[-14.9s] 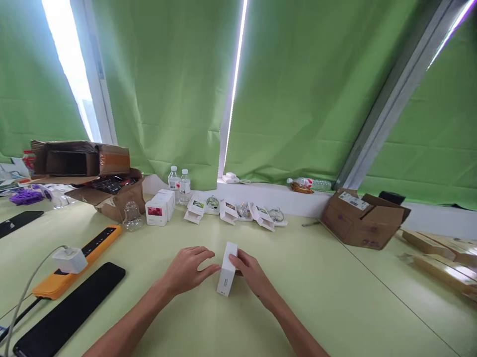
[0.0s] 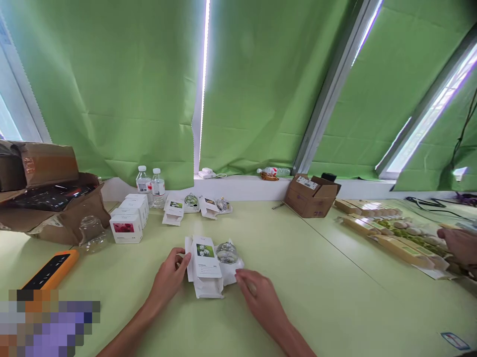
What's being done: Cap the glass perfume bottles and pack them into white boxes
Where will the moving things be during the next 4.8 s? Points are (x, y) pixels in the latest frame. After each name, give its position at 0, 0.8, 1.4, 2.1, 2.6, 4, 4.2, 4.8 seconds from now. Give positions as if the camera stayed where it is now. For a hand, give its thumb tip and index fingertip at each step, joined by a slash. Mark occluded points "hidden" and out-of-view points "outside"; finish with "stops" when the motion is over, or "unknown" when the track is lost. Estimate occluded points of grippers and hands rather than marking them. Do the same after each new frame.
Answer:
open white box with green flower picture: (206, 264) (207, 262) (216, 268) (211, 270) (204, 267) (206, 268) (206, 268) (197, 245)
round glass perfume bottle: (227, 252) (225, 250) (231, 238) (242, 232) (244, 234) stops
white paper sheet: (228, 270) (228, 267) (239, 265) (236, 263) (229, 259) (228, 235) stops
left hand: (190, 255)/(189, 256) (194, 260)/(191, 250) (204, 267)/(203, 252) (199, 267)/(199, 252) (192, 264)/(193, 252) (199, 263)/(200, 264) (198, 265)/(197, 257) (190, 251)/(187, 247)
right hand: (240, 279)/(233, 277) (222, 260)/(221, 248) (228, 243)/(231, 242) (239, 237)/(242, 235) (240, 237)/(244, 226) (218, 261)/(223, 274) (218, 261)/(223, 274) (219, 266)/(213, 266)

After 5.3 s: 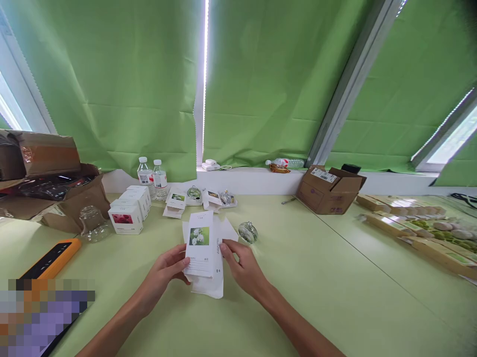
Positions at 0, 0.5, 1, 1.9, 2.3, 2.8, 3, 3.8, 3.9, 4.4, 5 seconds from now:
open white box with green flower picture: (201, 249) (201, 272) (202, 274) (209, 266) (209, 265) (208, 268) (207, 268) (208, 268) (207, 267) (208, 266) (204, 277)
left hand: (190, 256)/(197, 245) (207, 282)/(212, 256) (195, 266)/(205, 261) (202, 267)/(209, 257) (200, 267)/(207, 257) (199, 266)/(207, 259) (199, 265)/(207, 257) (199, 263)/(207, 256) (198, 263)/(207, 255) (195, 260)/(206, 256) (197, 269)/(208, 255)
right hand: (223, 245)/(216, 256) (207, 266)/(210, 238) (206, 269)/(204, 253) (216, 257)/(213, 255) (217, 263)/(212, 258) (216, 266)/(211, 261) (216, 267)/(212, 261) (219, 263)/(211, 263) (220, 262)/(211, 262) (221, 257)/(216, 269) (214, 268)/(204, 270)

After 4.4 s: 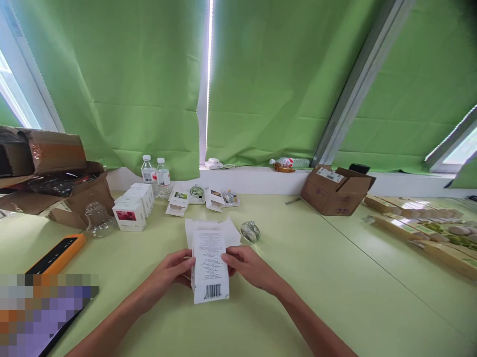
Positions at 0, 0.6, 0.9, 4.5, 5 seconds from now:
open white box with green flower picture: (209, 264) (205, 275) (203, 274) (223, 243) (222, 244)
right hand: (223, 256)/(217, 267) (215, 267)/(206, 268) (207, 282)/(203, 268) (230, 244)/(226, 242) (229, 245)/(225, 242)

